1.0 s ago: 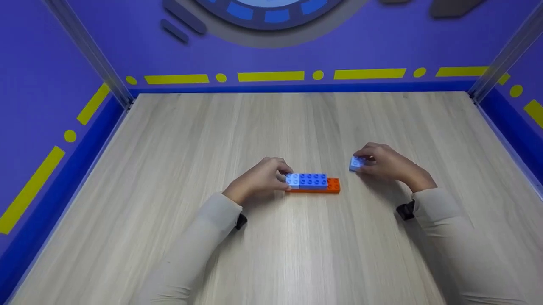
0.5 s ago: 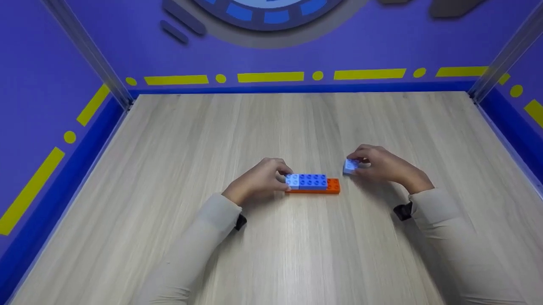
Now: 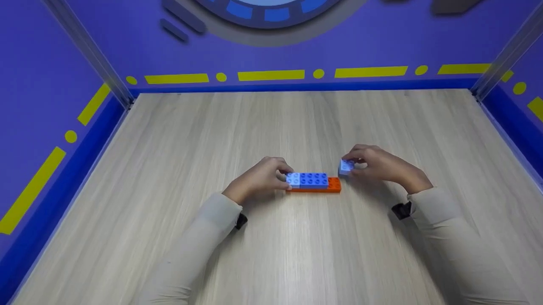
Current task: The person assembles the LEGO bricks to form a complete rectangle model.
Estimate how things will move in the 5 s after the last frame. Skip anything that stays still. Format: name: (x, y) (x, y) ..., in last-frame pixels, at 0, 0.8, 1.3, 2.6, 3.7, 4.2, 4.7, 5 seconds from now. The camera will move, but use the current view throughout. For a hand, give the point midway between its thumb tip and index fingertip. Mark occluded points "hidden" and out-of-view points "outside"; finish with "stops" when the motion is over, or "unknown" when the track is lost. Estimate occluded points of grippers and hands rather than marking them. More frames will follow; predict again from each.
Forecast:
small light blue LEGO brick: (346, 167) (340, 171) (337, 175) (333, 180) (333, 180) (334, 181) (333, 179) (333, 175)
right hand: (349, 170) (344, 175) (340, 180) (338, 184) (338, 184) (337, 183) (335, 183) (334, 179)

